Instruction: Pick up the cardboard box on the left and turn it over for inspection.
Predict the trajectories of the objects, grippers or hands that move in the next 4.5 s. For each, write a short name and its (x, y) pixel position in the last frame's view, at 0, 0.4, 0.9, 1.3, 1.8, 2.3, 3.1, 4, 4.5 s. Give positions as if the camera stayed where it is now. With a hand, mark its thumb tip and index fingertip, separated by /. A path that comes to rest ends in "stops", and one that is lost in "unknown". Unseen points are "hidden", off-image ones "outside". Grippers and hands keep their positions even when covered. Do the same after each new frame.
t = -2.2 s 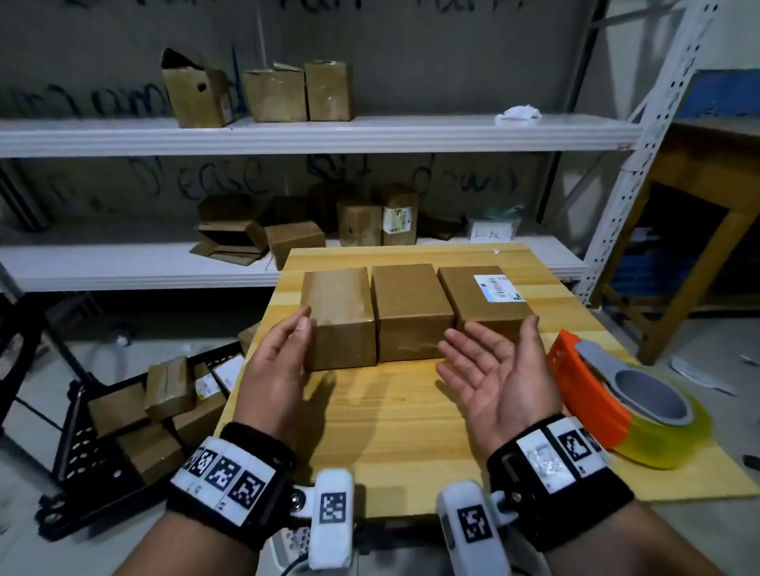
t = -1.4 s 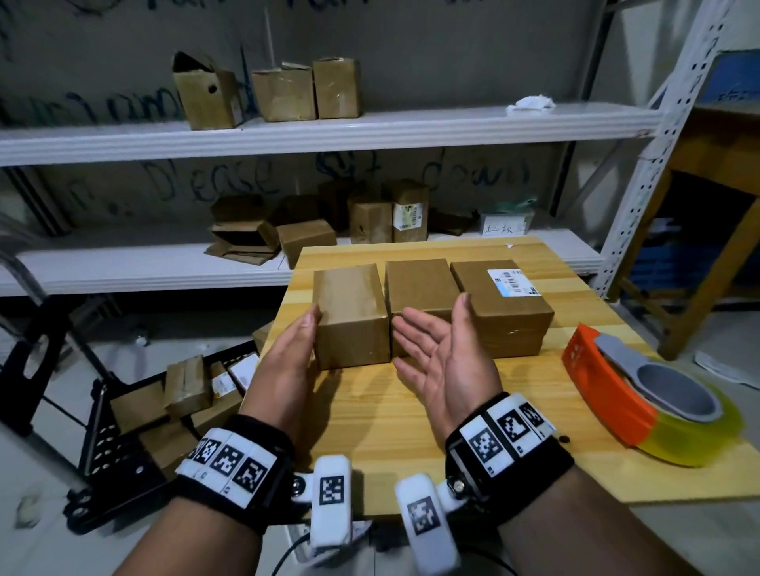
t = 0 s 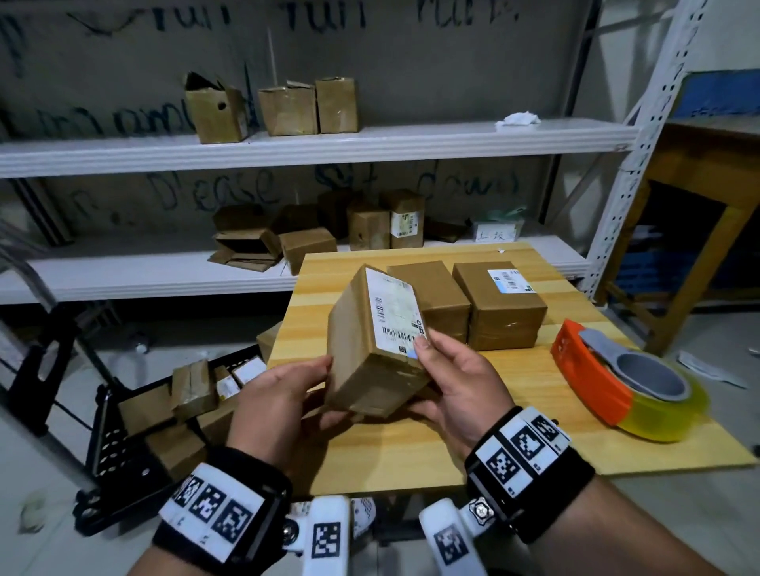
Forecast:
cardboard box with a small hole: (374, 342) (387, 350) (391, 351) (412, 349) (420, 360) (418, 389) (434, 392) (424, 385) (424, 385)
left hand: (327, 368)/(338, 362) (360, 344)/(362, 346) (342, 342)/(382, 334) (366, 364)/(374, 344) (367, 341)/(383, 349) (393, 363)/(391, 360) (389, 352)/(377, 338) (390, 353)/(382, 331) (390, 352)/(382, 332)
right hand: (415, 344)/(406, 329) (421, 356)/(417, 324) (455, 332)/(436, 339) (456, 337)/(440, 341) (453, 343)/(450, 331) (459, 362)/(454, 357) (487, 363)/(485, 340) (471, 356)/(462, 355) (463, 361)/(453, 364)

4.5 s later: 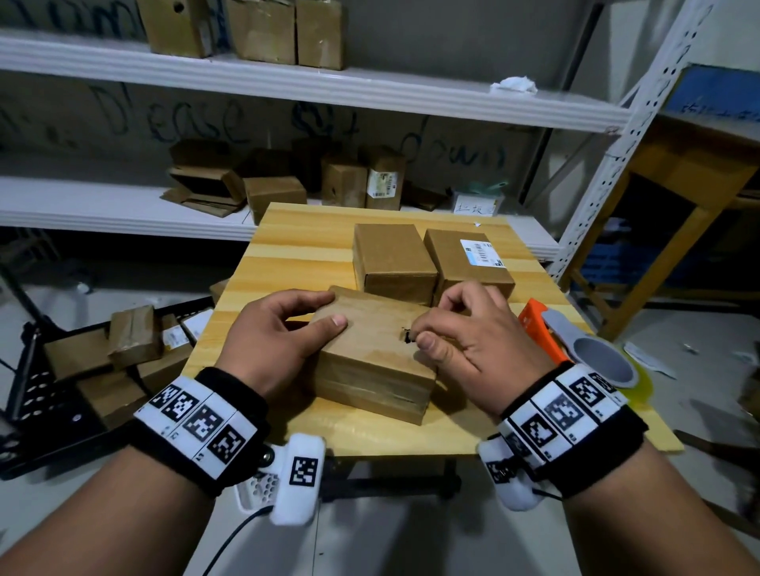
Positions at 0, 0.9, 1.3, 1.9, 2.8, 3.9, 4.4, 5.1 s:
right hand: (419, 329)/(410, 332) (391, 369)/(403, 335) (417, 374)/(406, 338) (390, 357)/(409, 330) (371, 292)/(407, 340) (405, 330)/(428, 332) (412, 316)/(422, 320) (430, 315)/(440, 302)

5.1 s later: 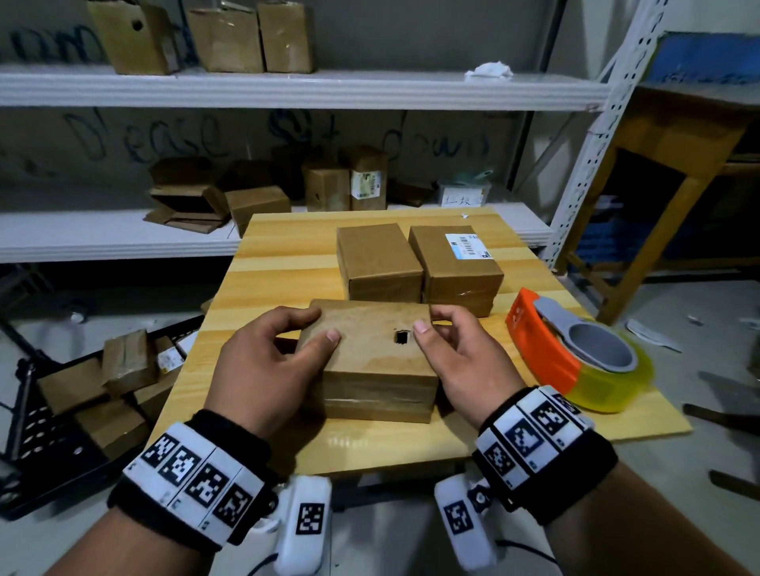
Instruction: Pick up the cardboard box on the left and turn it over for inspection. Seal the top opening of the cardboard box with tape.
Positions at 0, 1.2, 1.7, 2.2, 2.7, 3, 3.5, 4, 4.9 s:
cardboard box with a small hole: (372, 357) (368, 354) (374, 349) (381, 361) (397, 373) (388, 399) stops
orange tape dispenser with tape roll: (578, 349) (566, 333) (550, 326) (539, 344) (527, 358) (522, 361) (480, 379) (478, 384) (490, 372)
left hand: (333, 329)/(321, 305) (315, 315)/(310, 298) (409, 357)/(375, 314) (399, 393)/(382, 331) (349, 386)/(391, 335) (364, 342)/(373, 297) (383, 338)/(401, 351) (379, 331)/(390, 351) (344, 312)/(352, 327)
right hand: (416, 317)/(427, 302) (519, 343)/(560, 324) (549, 323)/(561, 309) (542, 277)/(540, 312) (523, 295)/(514, 321) (524, 306)/(512, 316) (478, 369)/(480, 321) (473, 376)/(479, 320) (491, 369)/(488, 320)

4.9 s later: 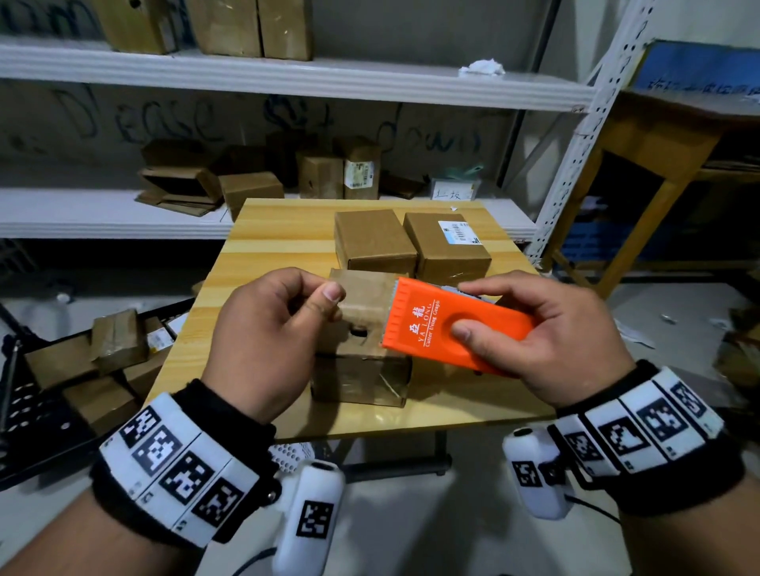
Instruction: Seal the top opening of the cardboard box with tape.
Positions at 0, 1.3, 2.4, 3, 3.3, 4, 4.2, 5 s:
orange tape dispenser with tape roll: (457, 329) (489, 314) (490, 339) (520, 338) stops
cut strip of clear tape: (362, 311) (400, 309) (346, 316) (376, 318) (378, 317) (358, 318) stops
left hand: (333, 283)/(340, 298) (373, 306)/(371, 315) (322, 293)/(332, 310) (264, 265)/(342, 277) (234, 256)/(338, 280) (221, 250)/(325, 290) (223, 250)/(324, 291) (239, 253)/(308, 290)
right hand: (462, 333)/(461, 292) (476, 295)/(496, 286) (472, 330)/(504, 304) (397, 346)/(399, 322) (449, 286)/(396, 298) (427, 286)/(380, 296) (427, 288)/(374, 299) (384, 342)/(400, 343)

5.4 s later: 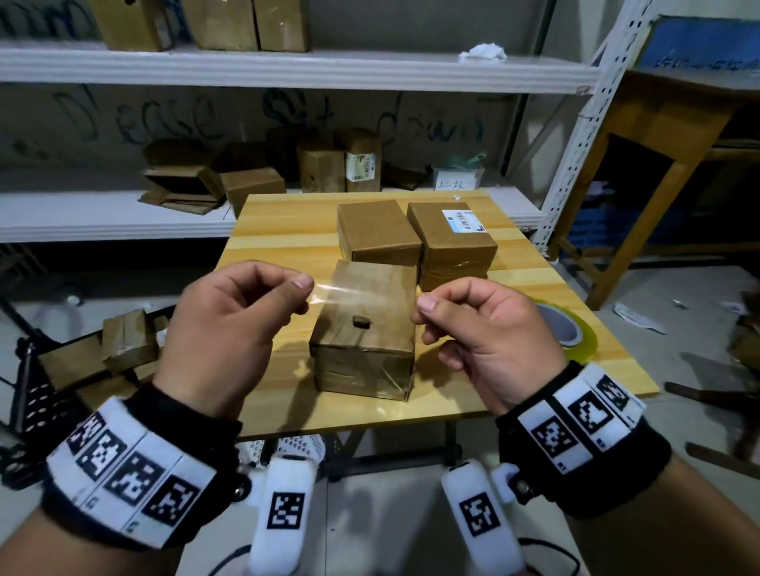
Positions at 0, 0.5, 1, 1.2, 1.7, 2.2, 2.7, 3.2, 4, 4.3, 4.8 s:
cut strip of clear tape: (363, 300) (366, 313) (364, 311) (365, 311) (366, 313) (367, 313) (370, 315) (367, 316) (371, 324) stops
left hand: (309, 285)/(306, 293) (318, 291)/(315, 300) (323, 298)/(287, 278) (326, 299)/(288, 289) (328, 304)/(292, 305) (327, 310)/(302, 313) (328, 309)/(305, 313) (330, 311)/(310, 315) (355, 297)/(348, 346) (364, 302)/(354, 348) (330, 280)/(352, 289)
right hand: (422, 303)/(428, 304) (414, 304)/(429, 295) (410, 303)/(424, 297) (408, 301)/(427, 296) (404, 303)/(434, 301) (406, 303)/(436, 297) (411, 304)/(434, 298) (371, 301)/(415, 277) (397, 276)/(391, 289) (413, 288)/(397, 291) (392, 267)/(393, 275)

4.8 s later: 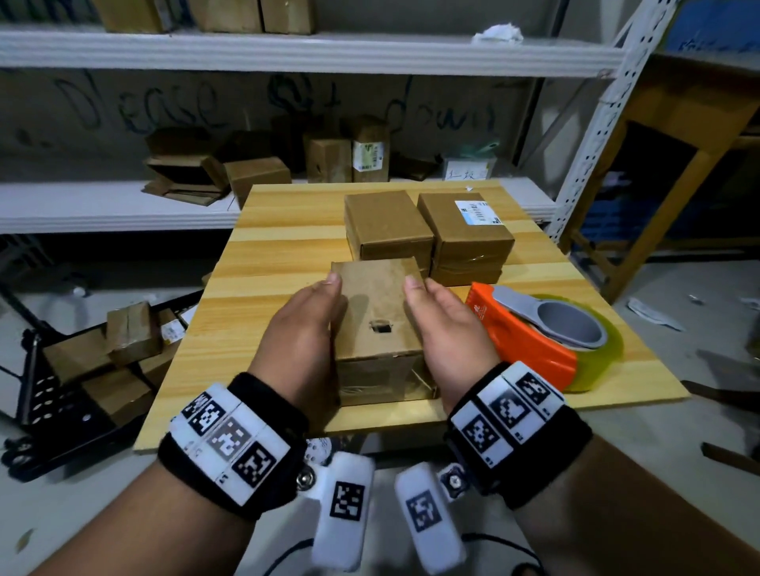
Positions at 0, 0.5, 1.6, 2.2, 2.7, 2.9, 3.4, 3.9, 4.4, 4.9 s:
orange tape dispenser with tape roll: (544, 335) (544, 335) (544, 335) (544, 335) (544, 335) (544, 335) (535, 329) (512, 299) (482, 313) (517, 300)
left hand: (338, 275)/(361, 285) (364, 296)/(368, 286) (320, 261)/(389, 291) (353, 288)/(368, 305) (368, 289)/(363, 286) (380, 332)/(340, 262) (344, 270)/(323, 245) (362, 224)/(375, 248) (386, 278)/(389, 289) (307, 264)/(311, 275)
right hand: (405, 263)/(404, 270) (380, 304)/(385, 283) (462, 242)/(428, 273) (407, 295)/(399, 283) (481, 242)/(449, 261) (513, 239)/(499, 263) (500, 326)/(542, 282) (486, 275)/(482, 255) (466, 307)/(459, 254) (499, 273)/(507, 270)

